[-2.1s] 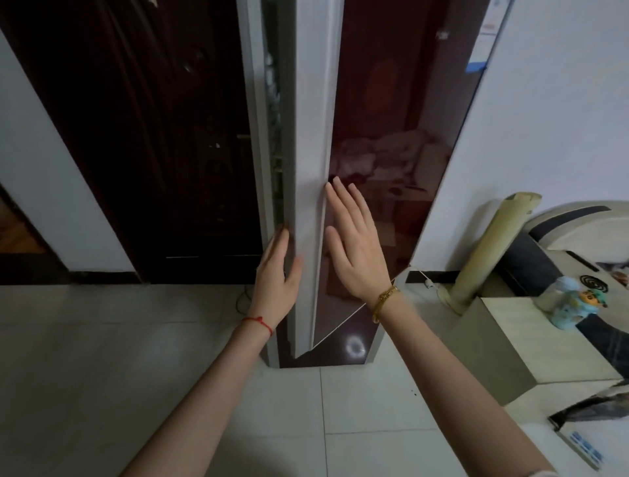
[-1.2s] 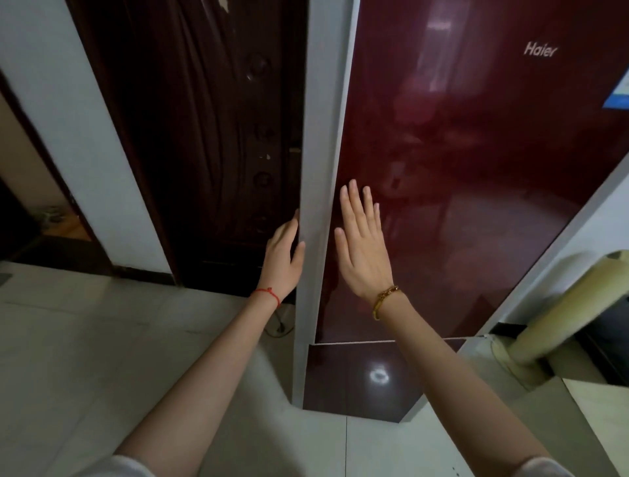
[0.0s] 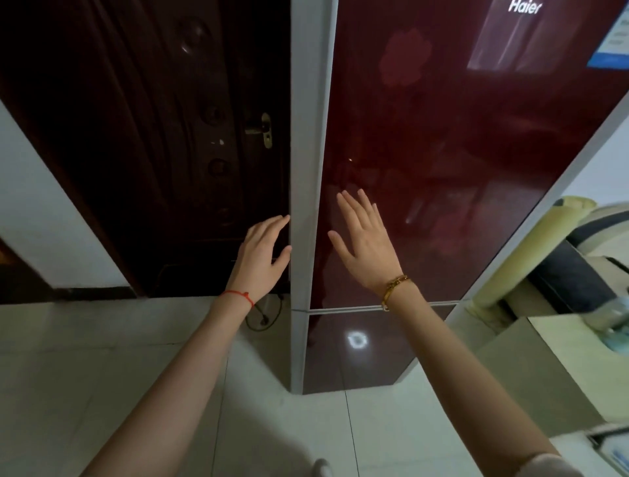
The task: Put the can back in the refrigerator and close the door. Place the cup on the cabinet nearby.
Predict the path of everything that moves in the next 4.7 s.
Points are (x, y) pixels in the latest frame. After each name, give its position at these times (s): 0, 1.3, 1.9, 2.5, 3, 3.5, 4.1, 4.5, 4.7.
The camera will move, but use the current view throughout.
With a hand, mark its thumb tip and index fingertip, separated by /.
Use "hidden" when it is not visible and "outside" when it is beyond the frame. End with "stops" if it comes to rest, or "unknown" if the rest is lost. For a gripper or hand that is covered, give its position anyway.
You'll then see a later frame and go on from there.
left hand: (288, 245)/(285, 213) outside unknown
right hand: (333, 230)/(343, 196) outside unknown

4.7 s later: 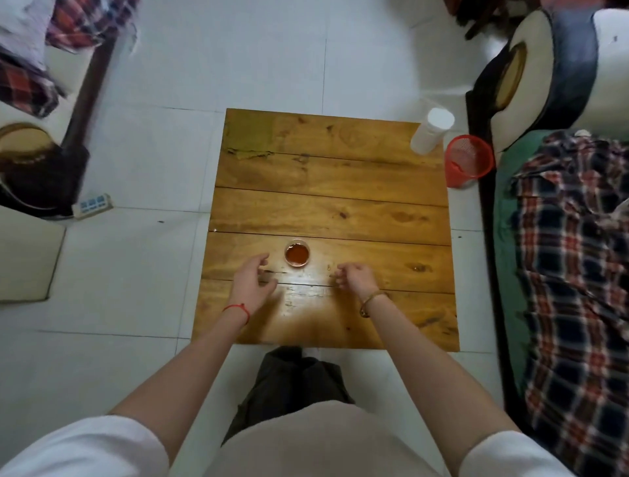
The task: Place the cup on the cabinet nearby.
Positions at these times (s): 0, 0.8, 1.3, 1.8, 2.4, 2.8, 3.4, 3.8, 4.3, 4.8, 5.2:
clear plastic cup of amber drink: (297, 254) (296, 255) (292, 258) (269, 305) (121, 407) outside outside outside outside outside outside
left hand: (277, 281)/(268, 254) (305, 264)/(293, 246) (302, 271)/(289, 248) (279, 331)/(260, 295) (139, 434)/(95, 405) outside outside outside outside outside outside
right hand: (345, 270)/(335, 271) (319, 261)/(308, 260) (312, 263)/(301, 264) (303, 309)/(285, 315) (174, 386)/(151, 410) outside outside outside outside outside outside

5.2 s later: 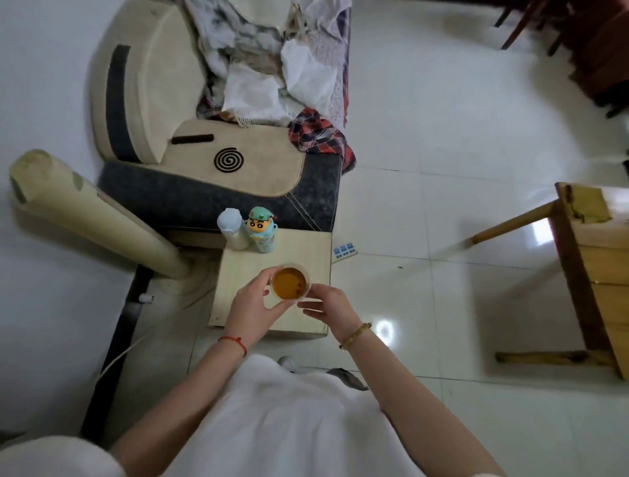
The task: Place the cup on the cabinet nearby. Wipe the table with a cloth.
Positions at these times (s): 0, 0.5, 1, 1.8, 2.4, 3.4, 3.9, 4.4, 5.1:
left hand: (297, 300)/(285, 269) (291, 295)/(280, 272) (296, 286)/(287, 271) (283, 295)/(270, 275) (292, 265)/(294, 242) (574, 357)/(582, 330) outside outside outside
right hand: (311, 288)/(298, 290) (303, 287)/(293, 289) (305, 284)/(297, 284) (310, 287)/(312, 284) (359, 264)/(367, 251) outside outside outside outside

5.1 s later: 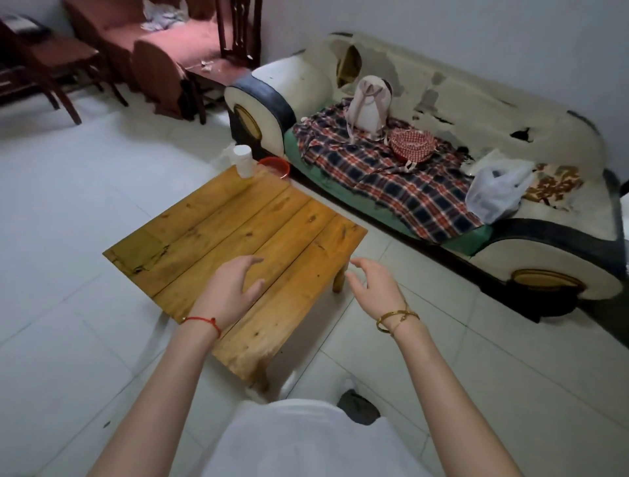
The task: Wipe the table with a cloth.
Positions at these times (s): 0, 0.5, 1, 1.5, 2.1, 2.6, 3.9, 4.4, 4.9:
olive-yellow cloth: (139, 251) (139, 251) (139, 251) (139, 251) (139, 251) (140, 248) (222, 224) (294, 212) (308, 251)
left hand: (265, 278)/(263, 257) (261, 239)/(247, 226) (271, 226)/(252, 218) (243, 234)/(230, 235) (145, 250)/(149, 252) (129, 259)/(122, 266) (206, 243)/(194, 242) (260, 272)/(247, 266) (278, 285)/(261, 278)
right hand: (347, 270)/(350, 260) (317, 206)/(314, 200) (299, 181)/(291, 179) (266, 184)/(264, 189) (182, 207)/(186, 212) (157, 235)/(163, 235) (230, 216)/(229, 216) (302, 212)/(296, 207) (320, 260)/(310, 256)

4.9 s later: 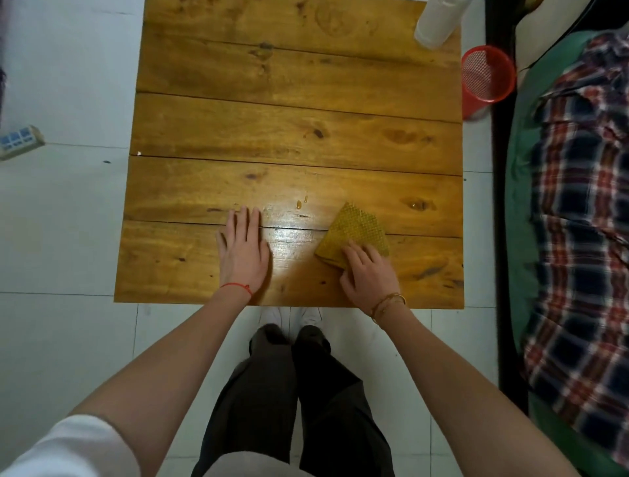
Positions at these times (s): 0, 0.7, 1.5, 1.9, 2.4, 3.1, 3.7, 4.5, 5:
olive-yellow cloth: (352, 239) (351, 235) (334, 207) (293, 194) (272, 157) (268, 144) (296, 194) (359, 185) (297, 140)
left hand: (261, 239)/(252, 208) (259, 228)/(251, 199) (259, 226)/(250, 198) (256, 226)/(245, 197) (256, 228)/(247, 200) (257, 227)/(247, 199) (255, 225)/(246, 198) (253, 188)/(249, 165) (251, 187)/(249, 163)
right hand: (344, 272)/(346, 248) (333, 249)/(341, 221) (316, 223)/(320, 196) (275, 211)/(274, 183) (252, 170)/(251, 142) (248, 158)/(248, 131) (275, 207)/(280, 179) (338, 189)/(352, 165) (275, 154)/(279, 126)

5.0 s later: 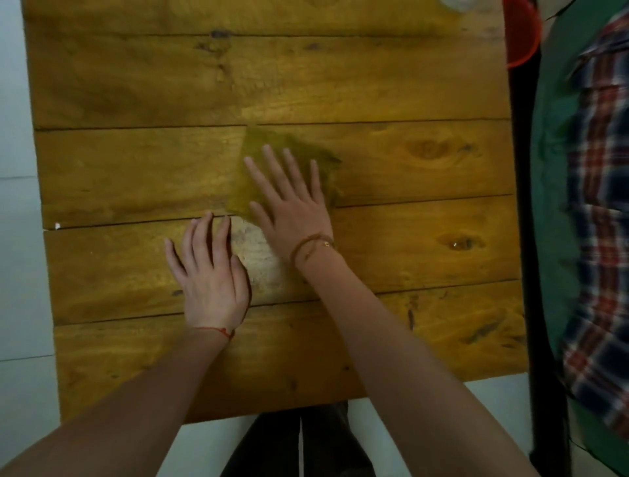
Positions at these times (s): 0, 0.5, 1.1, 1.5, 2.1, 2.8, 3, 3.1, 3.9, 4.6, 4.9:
olive-yellow cloth: (285, 177) (265, 141) (313, 214) (419, 249) (340, 318) (325, 171) (340, 139) (312, 139) (297, 277) (299, 306) (271, 336)
left hand: (229, 256)/(221, 220) (229, 257)/(219, 221) (229, 258)/(222, 221) (226, 268)/(216, 230) (219, 300)/(207, 262) (230, 256)/(214, 216) (229, 255)/(214, 217) (230, 255)/(216, 217) (242, 279)/(238, 262) (276, 315)/(252, 335) (263, 344)/(253, 356)
right hand: (257, 202)/(256, 160) (236, 163)/(236, 122) (283, 234)/(294, 193) (391, 260)/(411, 228) (311, 341)/(322, 300) (297, 195)/(304, 153) (305, 147)/(326, 109) (276, 153)/(291, 113) (261, 317)/(260, 267) (326, 324)/(317, 347) (315, 328)/(283, 352)

